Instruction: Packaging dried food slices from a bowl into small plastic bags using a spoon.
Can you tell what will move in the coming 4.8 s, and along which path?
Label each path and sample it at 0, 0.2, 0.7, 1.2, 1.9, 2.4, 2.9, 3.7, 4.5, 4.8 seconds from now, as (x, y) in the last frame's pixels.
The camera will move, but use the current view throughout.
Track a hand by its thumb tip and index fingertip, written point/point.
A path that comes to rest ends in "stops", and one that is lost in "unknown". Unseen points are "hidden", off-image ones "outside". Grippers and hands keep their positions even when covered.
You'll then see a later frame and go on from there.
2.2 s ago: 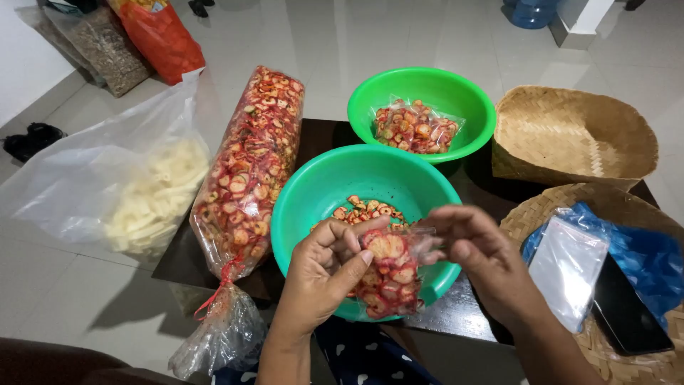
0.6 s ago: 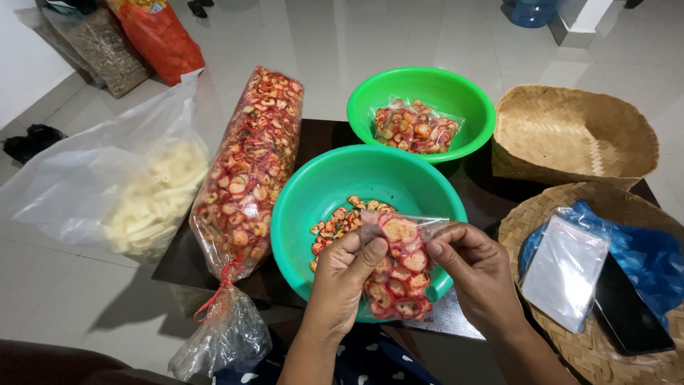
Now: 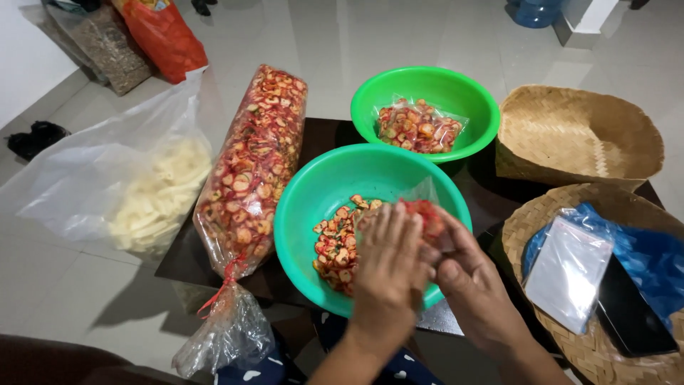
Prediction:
small clear bag filled with red slices: (419, 222) (437, 219) (428, 242) (413, 241) (464, 101) (440, 133) stops
left hand: (422, 259)/(413, 220) (468, 288)/(441, 237) (408, 262)/(408, 235) (398, 264)/(395, 241) (372, 256)/(371, 239) (368, 260)/(367, 243) (374, 290)/(368, 265) (396, 324)/(396, 302) (384, 321)/(385, 300) (385, 322)/(385, 302)
right hand: (450, 269)/(428, 206) (458, 227)/(444, 206) (464, 224)/(444, 204) (414, 254)/(409, 227) (462, 104)/(473, 90) (446, 132)/(467, 106) (579, 227)/(576, 225) (587, 215)/(582, 227) (592, 236)/(576, 231) (593, 228)/(585, 225)

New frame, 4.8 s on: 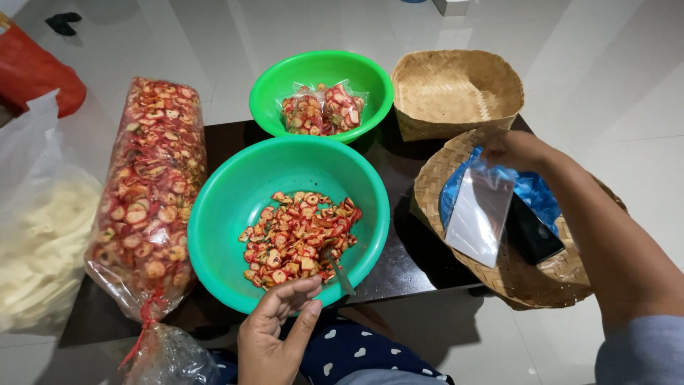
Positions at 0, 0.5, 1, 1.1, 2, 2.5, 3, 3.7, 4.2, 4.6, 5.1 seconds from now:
small clear plastic bag: hidden (555, 73) (330, 297) (274, 329) (271, 303) (292, 299) (280, 347) (275, 346) (250, 344) (240, 344) (241, 335)
left hand: (318, 301)/(315, 282) (288, 300)/(284, 285) (319, 383)/(349, 293) (283, 352)/(290, 289) (267, 309)/(265, 280) (316, 332)/(290, 277) (270, 350)/(235, 291) (272, 328)/(235, 299) (221, 330)/(196, 309) (221, 340)/(198, 308) (217, 322)/(212, 305)
right hand: (487, 163)/(482, 163) (581, 63)/(583, 62) (386, 280)/(379, 275) (345, 303)/(345, 297) (322, 377)/(307, 333) outside/(282, 315) outside/(264, 359) outside/(264, 367) outside/(252, 380) outside/(252, 373) outside/(269, 382)

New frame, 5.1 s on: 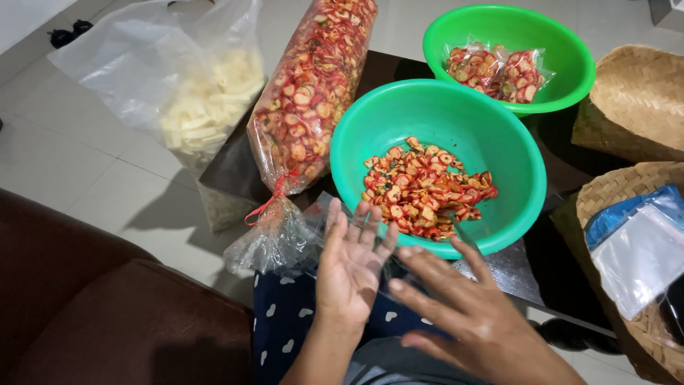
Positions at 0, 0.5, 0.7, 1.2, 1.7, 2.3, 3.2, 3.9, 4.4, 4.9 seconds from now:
small clear plastic bag: (353, 241) (351, 239) (358, 236) (362, 241) (348, 235) (361, 237) (367, 229) (357, 207) (349, 212) (343, 217)
metal spoon: (457, 229) (457, 229) (457, 229) hidden hidden hidden hidden (456, 216) (460, 211) (427, 216)
left hand: (340, 219)/(336, 203) (318, 209)/(334, 200) (325, 212)/(330, 206) (338, 216)/(337, 205) (321, 213)/(320, 205) (330, 213)/(327, 199) (359, 214)/(354, 192) (320, 190)/(321, 176) (314, 196)/(316, 181) (308, 202)/(309, 185)
right hand: (399, 340)/(392, 288) (475, 237)/(472, 214) (431, 255)/(432, 214) (405, 220)/(411, 220) (391, 287)/(385, 269) (411, 294)/(408, 236) (409, 300)/(407, 229) (454, 230)/(464, 211) (499, 209)/(489, 214) (459, 211)/(447, 214)

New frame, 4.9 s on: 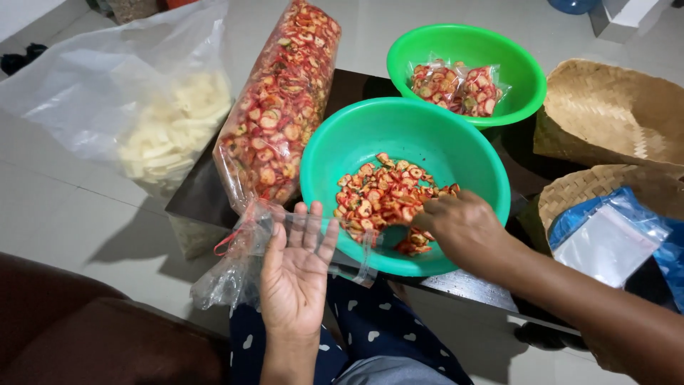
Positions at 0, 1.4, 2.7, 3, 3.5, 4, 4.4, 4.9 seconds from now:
small clear plastic bag: (315, 243) (321, 249) (319, 252) (316, 249) (327, 245) (328, 249) (328, 252) (307, 251)
metal spoon: (402, 232) (437, 199) (426, 215) (439, 212) (418, 238) (384, 240) (355, 243) (398, 222)
round red-edged dried slice: hidden hidden (400, 223) (412, 220) (380, 254) (349, 255) (336, 260) (307, 259)
left hand: (278, 230)/(279, 212) (283, 234)/(286, 216) (282, 235)/(285, 219) (280, 236)/(282, 221) (290, 239)/(284, 220) (292, 240)/(286, 224) (289, 236)/(292, 220) (267, 238)/(270, 230)
right hand: (431, 227)/(420, 229) (464, 183)/(460, 191) (452, 205)/(442, 208) (480, 200)/(464, 203) (457, 227)/(440, 219) (422, 233)/(412, 233) (397, 240)/(383, 236) (447, 221)/(433, 221)

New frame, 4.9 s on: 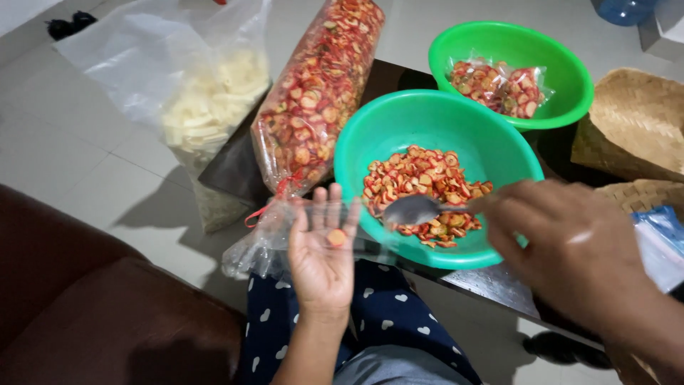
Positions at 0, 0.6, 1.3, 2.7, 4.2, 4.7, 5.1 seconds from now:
small clear plastic bag: (337, 230) (331, 228) (337, 229) (352, 230) (349, 229) (343, 228) (344, 226)
metal spoon: (436, 207) (441, 205) (428, 218) (407, 226) (421, 206) (489, 195) (475, 191)
round red-edged dried slice: (337, 237) (328, 236) (333, 238) (352, 242) (345, 234) stops
round red-edged dried slice: hidden hidden (399, 222) (369, 234) (364, 231) stops
left hand: (299, 213)/(304, 205) (292, 212)/(296, 202) (297, 212)/(301, 201) (319, 216)/(318, 206) (318, 213)/(314, 206) stops
right hand: (488, 211)/(473, 210) (478, 198)/(478, 210) (460, 217)/(448, 212) (440, 216)/(433, 217) (465, 202)/(457, 201) (528, 189)/(519, 187) (512, 182)/(516, 198)

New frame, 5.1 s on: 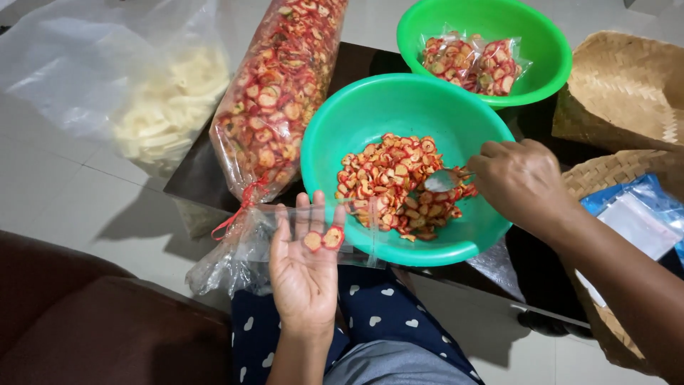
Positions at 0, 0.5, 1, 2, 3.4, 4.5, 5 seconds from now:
metal spoon: (453, 179) (436, 192) (440, 192) (419, 210) (351, 208) (435, 187) (428, 196)
round red-edged dried slice: (312, 241) (316, 241) (316, 241) (306, 237) (284, 238) stops
round red-edged dried slice: (332, 237) (337, 240) (336, 240) (327, 233) (298, 229) stops
round red-edged dried slice: hidden hidden (414, 200) (377, 227) (314, 237) stops
right hand: (490, 167)/(495, 184) (457, 186)/(453, 183) (471, 185)/(458, 184) (462, 203)/(445, 194) (401, 203)/(389, 200) (463, 178)/(469, 185) (451, 192)/(445, 187)

